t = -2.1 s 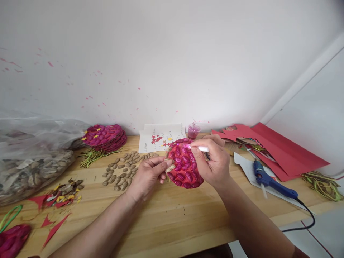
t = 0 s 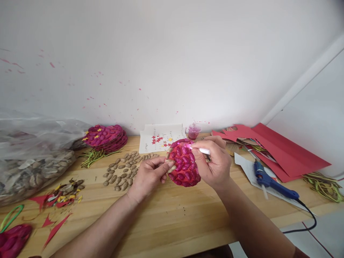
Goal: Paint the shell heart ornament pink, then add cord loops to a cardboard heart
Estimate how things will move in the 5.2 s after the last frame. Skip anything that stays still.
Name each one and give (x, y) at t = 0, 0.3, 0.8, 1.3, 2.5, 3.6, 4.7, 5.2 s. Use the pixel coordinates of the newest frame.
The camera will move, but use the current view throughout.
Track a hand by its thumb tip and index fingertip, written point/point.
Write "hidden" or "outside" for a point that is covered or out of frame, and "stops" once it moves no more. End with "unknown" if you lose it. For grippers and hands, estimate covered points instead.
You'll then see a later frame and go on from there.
pink shell heart ornament: (184, 163) (184, 163) (184, 162) (182, 160) (174, 152) (175, 156) (175, 152) (177, 150)
white-handled paintbrush: (198, 148) (198, 148) (195, 151) (195, 149) (210, 129) (197, 125) (196, 147) (197, 149)
left hand: (176, 163)/(173, 167) (176, 162)/(173, 167) (176, 162)/(172, 167) (176, 162)/(173, 167) (169, 156)/(167, 159) (169, 156)/(169, 161) (167, 160)/(171, 160) (168, 162)/(173, 158)
right hand: (194, 150)/(192, 149) (194, 149)/(192, 148) (193, 150)/(191, 149) (193, 151)/(191, 150) (215, 126)/(214, 127) (195, 124)/(197, 127) (203, 143)/(200, 145) (201, 148)/(199, 147)

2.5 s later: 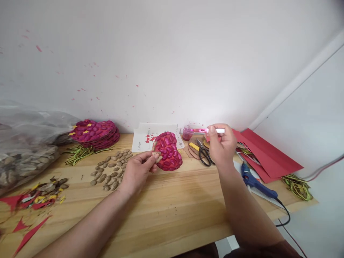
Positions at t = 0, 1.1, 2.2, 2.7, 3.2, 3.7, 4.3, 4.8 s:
white-handled paintbrush: (204, 130) (191, 127) (191, 147) (192, 149) (192, 151) (186, 157) (182, 161) (183, 159)
left hand: (163, 155)/(160, 158) (163, 155)/(162, 160) (161, 160)/(164, 160) (162, 161)/(166, 157) (162, 161)/(167, 158) (163, 162)/(167, 160) stops
right hand: (209, 128)/(208, 129) (189, 125)/(191, 129) (198, 144)/(195, 145) (195, 148)/(194, 147) (195, 150)/(193, 150) (189, 158)/(187, 156) (185, 162)/(183, 160) (186, 161)/(183, 159)

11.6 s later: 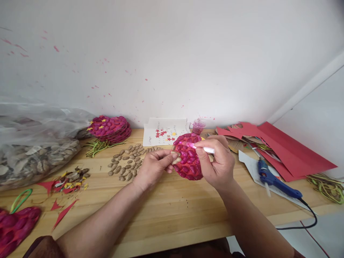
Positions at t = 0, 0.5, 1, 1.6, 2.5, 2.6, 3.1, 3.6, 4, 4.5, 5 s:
pink shell heart ornament: (188, 157) (185, 153) (182, 154) (182, 153) (181, 148) (182, 148) (182, 148) (182, 147) (182, 147) (182, 150) (183, 155)
white-handled paintbrush: (200, 148) (205, 141) (204, 120) (201, 120) (199, 141) (196, 144) (195, 148) (191, 154) (191, 154) (190, 153) (192, 150)
left hand: (181, 155)/(179, 157) (180, 154)/(177, 156) (178, 153)/(174, 157) (179, 154)/(176, 155) (174, 153)/(174, 155) (174, 154)/(175, 154) (174, 155)/(176, 155) (175, 155)/(177, 154) stops
right hand: (198, 149)/(194, 148) (208, 140)/(206, 139) (203, 116)/(204, 119) (199, 118)/(200, 121) (203, 135)/(201, 137) (198, 142)/(198, 142) (196, 149)/(195, 147) (192, 154)/(191, 154) (192, 154)/(191, 153) (192, 154)/(190, 152) (193, 152)/(192, 150)

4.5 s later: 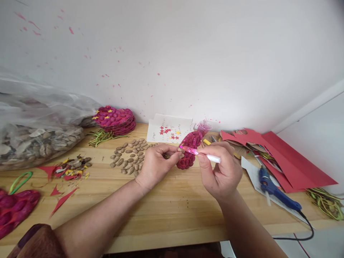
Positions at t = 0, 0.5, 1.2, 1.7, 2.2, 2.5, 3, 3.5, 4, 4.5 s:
pink shell heart ornament: (189, 150) (189, 155) (190, 156) (192, 157) stops
white-handled paintbrush: (199, 153) (201, 151) (200, 151) (202, 149) (201, 151) (202, 150) (207, 147) (205, 147) (206, 148) (203, 151)
right hand: (201, 155)/(200, 153) (202, 153)/(201, 151) (202, 152)/(201, 151) (205, 150)/(203, 149) (203, 152)/(202, 150) (204, 151)/(203, 149) (207, 149)/(206, 147) (209, 148)/(206, 147) (206, 149)/(204, 148) (203, 150)/(201, 150)

